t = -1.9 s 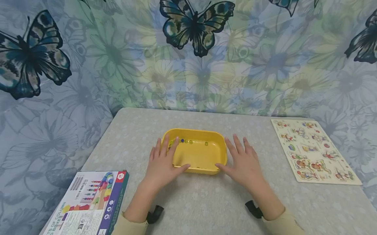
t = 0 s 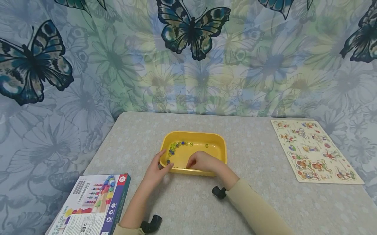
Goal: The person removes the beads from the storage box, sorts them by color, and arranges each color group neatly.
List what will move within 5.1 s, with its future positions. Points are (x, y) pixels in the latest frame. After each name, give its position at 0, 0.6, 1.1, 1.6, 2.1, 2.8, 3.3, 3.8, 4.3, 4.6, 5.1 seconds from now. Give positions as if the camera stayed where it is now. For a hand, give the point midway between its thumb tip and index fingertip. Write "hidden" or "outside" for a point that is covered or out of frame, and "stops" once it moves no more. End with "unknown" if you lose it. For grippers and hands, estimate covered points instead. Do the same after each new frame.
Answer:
yellow-green glass bead: hidden hidden (192, 165) (229, 145) (234, 148) stops
right hand: (183, 169) (186, 170) (188, 166) (224, 146) (229, 150) (228, 150) (230, 147) (217, 140) (199, 157) (189, 165) (186, 170)

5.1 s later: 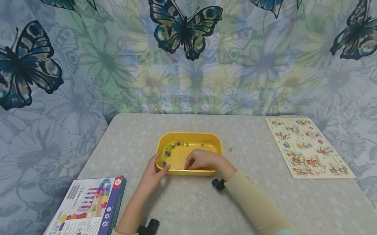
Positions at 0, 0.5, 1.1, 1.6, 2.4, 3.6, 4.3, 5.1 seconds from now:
yellow-green glass bead: hidden hidden (203, 152) (238, 147) (236, 150) hidden (237, 150) (237, 150)
right hand: (182, 171) (185, 170) (200, 153) (234, 147) (232, 150) (202, 152) (195, 169) (195, 166)

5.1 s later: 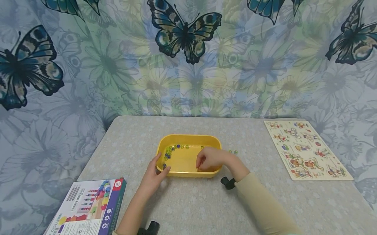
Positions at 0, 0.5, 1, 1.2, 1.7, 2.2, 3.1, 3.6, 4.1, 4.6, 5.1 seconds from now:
yellow-green glass bead: (197, 168) (228, 149) (243, 151) stops
yellow-green glass bead: hidden hidden hidden hidden hidden hidden hidden hidden (187, 168) (203, 154) (242, 144)
right hand: (195, 168) (223, 150) (238, 151) (236, 151) (236, 151) (230, 143) (186, 170) (182, 172) (183, 169) (199, 155) (236, 146)

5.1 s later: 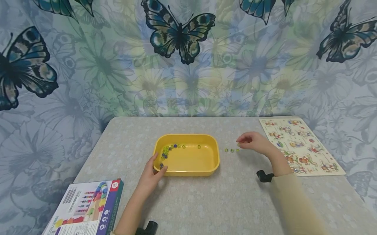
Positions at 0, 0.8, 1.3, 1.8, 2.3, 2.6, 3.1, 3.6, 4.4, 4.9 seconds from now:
yellow-green glass bead: (237, 142) (242, 149) stops
blue glass bead: hidden hidden hidden hidden hidden hidden hidden hidden (185, 166) (216, 151)
right hand: (232, 144) (237, 149) (237, 143) (209, 144) (180, 163) (172, 168) (175, 171) (179, 171) (181, 165) (211, 151)

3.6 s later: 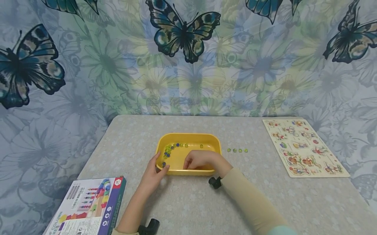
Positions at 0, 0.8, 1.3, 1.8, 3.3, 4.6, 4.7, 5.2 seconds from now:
blue glass bead: hidden (187, 165) (219, 151) (230, 157) hidden (230, 159) stops
blue glass bead: hidden hidden hidden hidden hidden (178, 167) (181, 165) (213, 153)
right hand: (181, 170) (183, 164) (214, 150) (227, 157) (190, 159) (175, 167) (177, 165) (209, 154)

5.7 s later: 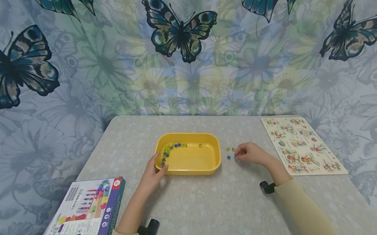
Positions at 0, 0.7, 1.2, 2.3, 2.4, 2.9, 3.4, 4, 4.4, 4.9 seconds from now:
yellow-green glass bead: hidden hidden hidden hidden hidden hidden (173, 164) (214, 146) (246, 146) (250, 150)
right hand: (231, 157) (229, 158) (227, 152) (171, 167) (169, 168) (163, 168) (169, 164) (209, 147) (240, 146) (246, 150)

